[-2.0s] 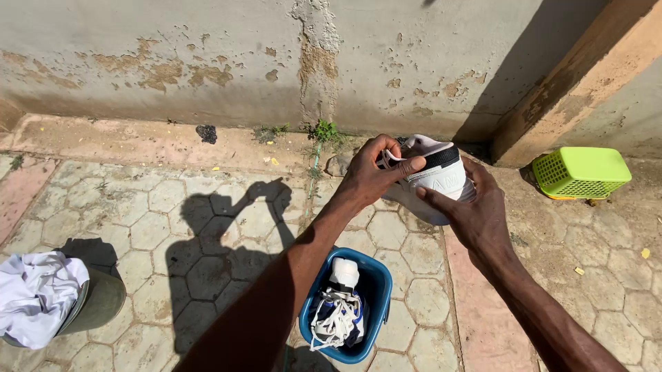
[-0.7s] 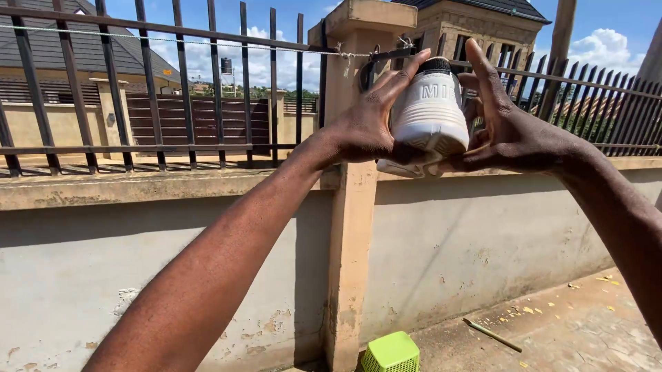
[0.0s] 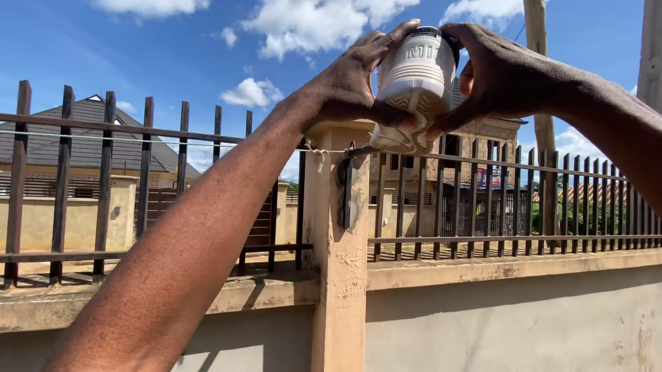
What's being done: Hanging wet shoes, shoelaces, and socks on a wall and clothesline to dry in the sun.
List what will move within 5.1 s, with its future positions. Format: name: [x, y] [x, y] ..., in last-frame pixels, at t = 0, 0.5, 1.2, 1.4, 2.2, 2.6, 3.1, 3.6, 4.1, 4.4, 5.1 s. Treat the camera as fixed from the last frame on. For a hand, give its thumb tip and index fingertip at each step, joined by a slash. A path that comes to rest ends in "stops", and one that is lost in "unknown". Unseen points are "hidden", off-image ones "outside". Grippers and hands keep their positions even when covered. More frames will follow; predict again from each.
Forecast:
white sneaker with black trim: [414, 91] [471, 63] [517, 68] [496, 62] [439, 65] [420, 59] [419, 64] [417, 61] [418, 63] [417, 70] [418, 80]
left hand: [408, 128]/[416, 19] [419, 86]/outside [395, 64]/outside [391, 55]/outside [373, 57]/[383, 9] [367, 60]/[378, 23] [360, 71]/[373, 32] [361, 75]/[366, 37] [360, 80]/[374, 41] [358, 78]/[364, 44] [369, 75]/[372, 46]
right hand: [437, 138]/[445, 30] [444, 89]/[455, 3] [423, 66]/outside [418, 57]/outside [397, 58]/[403, 17] [395, 63]/[397, 34] [385, 56]/[397, 38] [396, 59]/[403, 37] [398, 65]/[397, 52] [401, 71]/[395, 54] [394, 76]/[395, 49]

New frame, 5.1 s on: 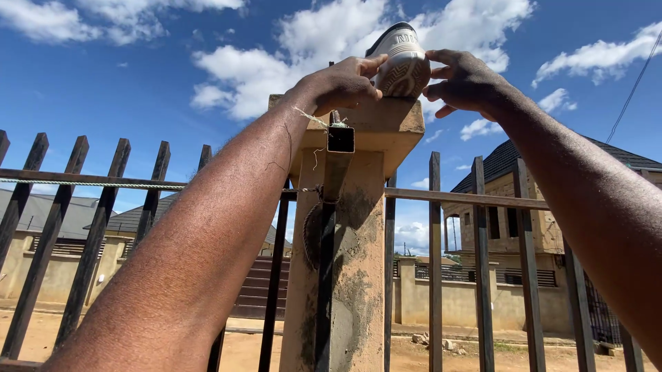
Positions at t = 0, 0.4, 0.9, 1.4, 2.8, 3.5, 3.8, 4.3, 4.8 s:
white sneaker with black trim: [399, 64] [390, 63] [383, 52] [409, 46] [409, 46] hidden hidden hidden hidden
left hand: [377, 99]/[384, 52] [385, 116]/[379, 58] [375, 130]/[379, 80] [308, 105]/[312, 82] [33, 321]/[233, 299] unknown
right hand: [430, 96]/[429, 52] [427, 94]/[432, 54] [430, 93]/[428, 66] [434, 83]/[465, 41] [317, 306]/[310, 277] unknown

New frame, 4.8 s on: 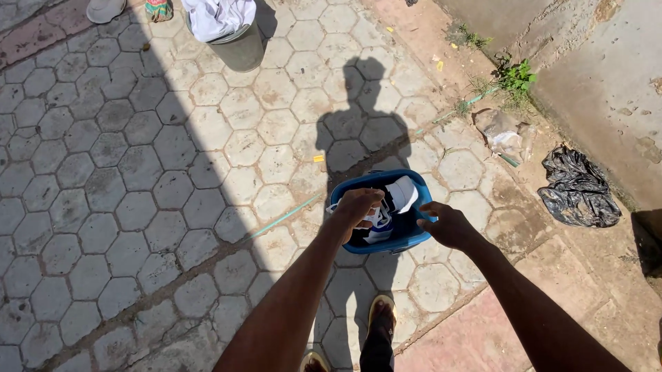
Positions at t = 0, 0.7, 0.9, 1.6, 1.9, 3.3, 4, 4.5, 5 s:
white sneaker with black trim: [398, 197] [391, 194] [394, 196] [421, 189] [429, 202] hidden hidden hidden hidden
left hand: [382, 192]/[378, 196] [384, 186]/[374, 185] [389, 202]/[377, 190] [411, 159]/[410, 177] [408, 167]/[404, 180] unknown
right hand: [418, 223]/[422, 209] [404, 202]/[401, 173] [406, 209]/[405, 181] [424, 207]/[450, 166] [435, 216]/[457, 183] unknown

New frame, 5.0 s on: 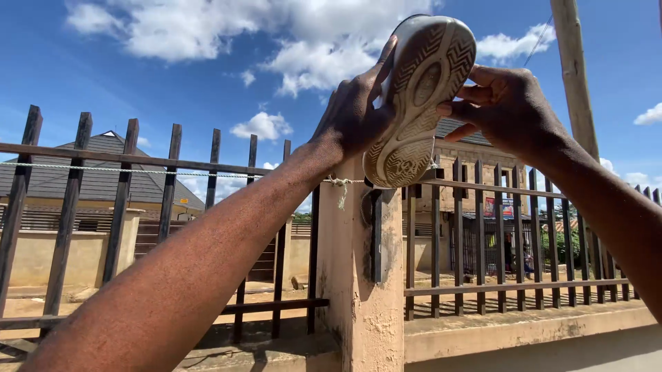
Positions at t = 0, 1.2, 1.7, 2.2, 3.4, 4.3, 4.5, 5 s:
white sneaker with black trim: [463, 59] [463, 59] [463, 59] [463, 59] [463, 59] [429, 66] stops
white sneaker with black trim: [416, 100] [434, 25] [409, 40] [399, 50] [382, 62] [369, 70] [371, 69] [378, 67]
left hand: [392, 103]/[395, 23] [389, 36]/outside [372, 64]/[382, 19] [351, 72]/[373, 47] [364, 87]/[364, 62] [377, 89]/[390, 60] [378, 80]/[393, 60] [374, 84]/[393, 59]
right hand: [447, 106]/[438, 76] [420, 51]/[436, 21] [397, 76]/[411, 46] [399, 82]/[411, 47] [435, 41]/[443, 31] [414, 94]/[417, 63] [413, 92]/[419, 60] [415, 87]/[411, 60]

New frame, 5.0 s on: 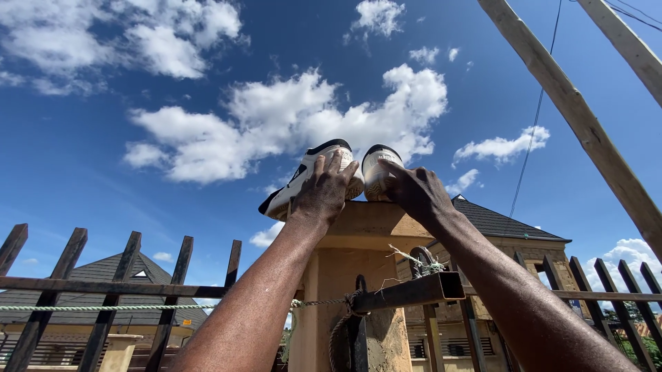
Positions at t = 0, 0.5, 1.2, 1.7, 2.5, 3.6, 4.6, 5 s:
white sneaker with black trim: [381, 173] [383, 171] [388, 177] [398, 170] stops
white sneaker with black trim: [316, 178] [322, 175] [321, 181] [331, 171] stops
left hand: [336, 191]/[357, 161] [328, 191]/[355, 158] [324, 214]/[321, 163] [320, 222]/[298, 205] [212, 283]/[247, 285] unknown
right hand: [391, 191]/[381, 161] [396, 190]/[385, 160] [404, 219]/[395, 168] [395, 196]/[398, 174] [354, 238]/[349, 237] unknown

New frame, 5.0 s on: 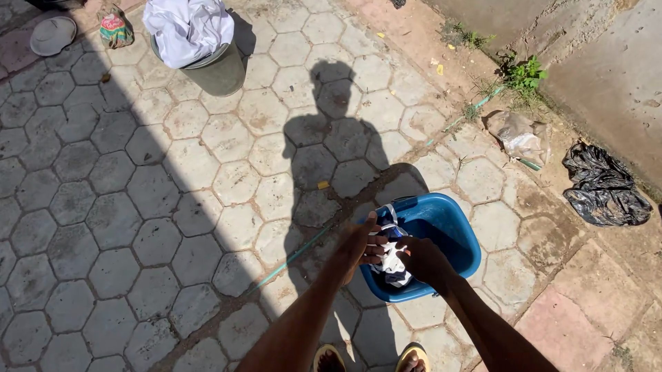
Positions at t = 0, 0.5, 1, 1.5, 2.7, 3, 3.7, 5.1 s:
white shoelace: hidden [395, 227] [506, 220] outside hidden hidden hidden hidden
left hand: [373, 214]/[380, 231] [387, 217]/[386, 229] [481, 237]/[470, 220] outside unknown
right hand: [397, 254]/[397, 245] [404, 237]/[410, 236] [514, 226]/[509, 221] outside unknown

